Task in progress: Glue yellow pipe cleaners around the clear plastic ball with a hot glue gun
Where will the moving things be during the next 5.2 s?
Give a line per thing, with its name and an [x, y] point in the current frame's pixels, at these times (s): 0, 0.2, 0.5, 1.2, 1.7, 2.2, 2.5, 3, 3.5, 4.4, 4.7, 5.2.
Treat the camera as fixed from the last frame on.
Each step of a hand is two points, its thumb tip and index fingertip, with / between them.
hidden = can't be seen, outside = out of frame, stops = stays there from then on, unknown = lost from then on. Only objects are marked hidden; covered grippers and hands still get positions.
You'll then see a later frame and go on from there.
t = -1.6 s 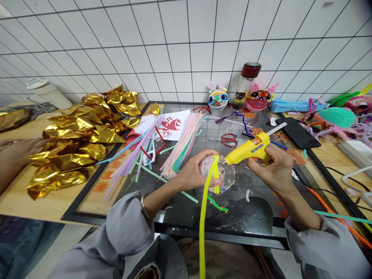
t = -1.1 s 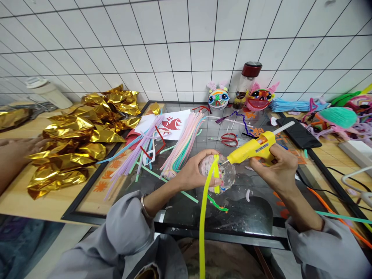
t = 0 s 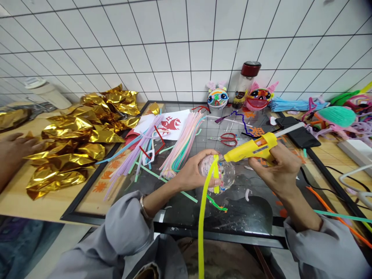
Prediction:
yellow pipe cleaner: [202, 217] [202, 217] [202, 217] [202, 218] [202, 218] [202, 218] [202, 218] [201, 218] [201, 218] [201, 218] [202, 219] [209, 221]
yellow hot glue gun: [255, 148] [258, 146] [255, 148] [254, 147] [254, 146] [254, 146] [254, 146] [254, 147] [254, 148] [260, 141] [253, 145] [251, 152]
right hand: [253, 155]/[265, 164] [256, 154]/[271, 165] [253, 156]/[265, 165] [254, 154]/[264, 162] [255, 154]/[264, 163] [255, 154]/[264, 162] [255, 154]/[264, 163] [254, 155]/[265, 164] [255, 156]/[265, 164] [257, 152]/[267, 158] [252, 151]/[260, 153] [248, 153]/[258, 154]

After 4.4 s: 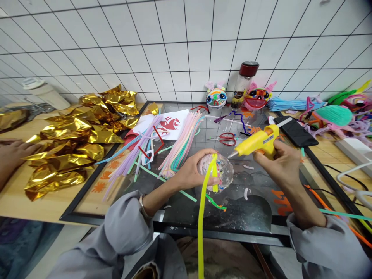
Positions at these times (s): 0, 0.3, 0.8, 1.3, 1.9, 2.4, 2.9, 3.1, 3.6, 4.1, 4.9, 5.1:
yellow pipe cleaner: [201, 217] [201, 218] [208, 220] [225, 213] [278, 191] [280, 186] [279, 184] [279, 184] [281, 195] [278, 206] [281, 210] [282, 211]
yellow hot glue gun: [259, 140] [252, 144] [250, 152] stops
right hand: [256, 151]/[265, 157] [251, 150]/[259, 152] [246, 153]/[257, 153] [225, 169]/[212, 169] [230, 168]/[223, 166] [230, 170]/[224, 169] [229, 172]/[224, 173] [229, 174]/[223, 176] [226, 180]/[219, 181] [224, 183]/[216, 185] stops

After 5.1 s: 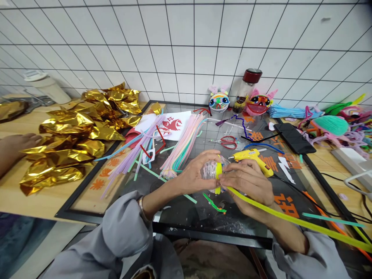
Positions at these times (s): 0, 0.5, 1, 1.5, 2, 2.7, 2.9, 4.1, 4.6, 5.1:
yellow pipe cleaner: [282, 215] [282, 217] [279, 218] [274, 223] [259, 234] [254, 233] [253, 232] [254, 230] [256, 229] [251, 227]
left hand: [220, 184]/[220, 164] [222, 184]/[223, 165] [221, 184]/[224, 171] [218, 202]/[225, 172] [220, 199]/[227, 178] [223, 200]/[228, 181] [222, 200]/[227, 181] [221, 198]/[225, 178] stops
right hand: [226, 185]/[220, 186] [226, 185]/[220, 185] [225, 184]/[221, 185] [226, 185]/[222, 187] [230, 162]/[225, 164] [225, 162]/[220, 162] [226, 161]/[222, 164] [231, 167]/[222, 168] [238, 162]/[223, 156] [237, 166]/[226, 169]

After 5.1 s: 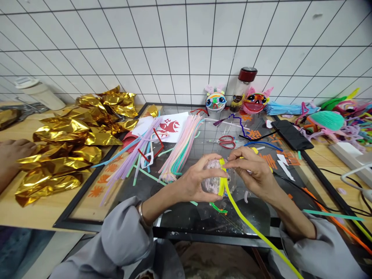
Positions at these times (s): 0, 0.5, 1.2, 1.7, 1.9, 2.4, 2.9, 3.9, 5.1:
clear plastic ball: [217, 177] [218, 178] [218, 178] [220, 177] [219, 177] [220, 177] [220, 181] [210, 165] [210, 161]
yellow pipe cleaner: [253, 228] [256, 231] [254, 229] [262, 232] [265, 232] [266, 235] [256, 235] [272, 157] [240, 113]
left hand: [222, 200]/[226, 179] [222, 199]/[227, 179] [222, 199]/[227, 179] [222, 198]/[228, 177] [222, 196]/[228, 175] [222, 198]/[227, 177] [222, 200]/[229, 185] [215, 170]/[211, 150] [214, 165]/[208, 145]
right hand: [236, 166]/[225, 169] [226, 165]/[224, 167] [228, 163]/[227, 168] [257, 142]/[260, 148] [249, 146]/[251, 150] [241, 155]/[239, 157] [237, 170]/[224, 170] [227, 160]/[225, 148] [210, 174]/[217, 146]

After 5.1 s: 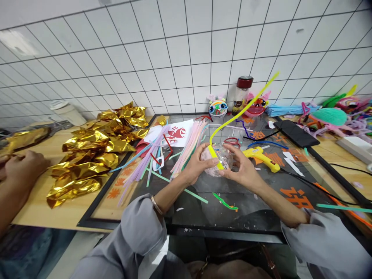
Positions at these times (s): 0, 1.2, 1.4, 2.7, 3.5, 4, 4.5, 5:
clear plastic ball: [217, 160] [209, 149] [212, 153] [218, 160] [217, 158] [222, 162] stops
yellow pipe cleaner: [240, 113] [225, 106] [229, 108] [277, 162] [251, 124] [277, 135] [280, 142] [287, 152]
yellow hot glue gun: [259, 156] [259, 156] [259, 156] [259, 156] [259, 140] [252, 141] stops
left hand: [221, 161]/[214, 145] [217, 151]/[206, 137] [217, 156]/[206, 140] [228, 175]/[218, 148] [225, 168]/[213, 146] [230, 174]/[219, 149] [230, 175]/[220, 148] [231, 177]/[222, 148]
right hand: [218, 171]/[222, 146] [248, 146]/[251, 151] [227, 164]/[228, 168] [230, 160]/[223, 153] [255, 148]/[262, 145] [248, 149]/[258, 151] stops

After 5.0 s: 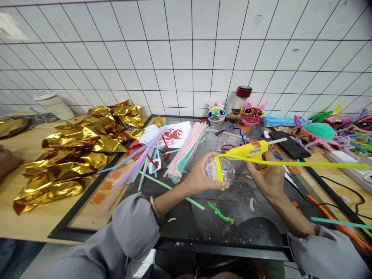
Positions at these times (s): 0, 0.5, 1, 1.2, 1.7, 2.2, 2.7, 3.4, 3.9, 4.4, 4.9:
yellow pipe cleaner: [285, 164] [288, 164] [282, 159] [282, 153] [283, 154] [283, 154] [283, 154] [280, 151] [284, 158] [283, 165] [283, 170]

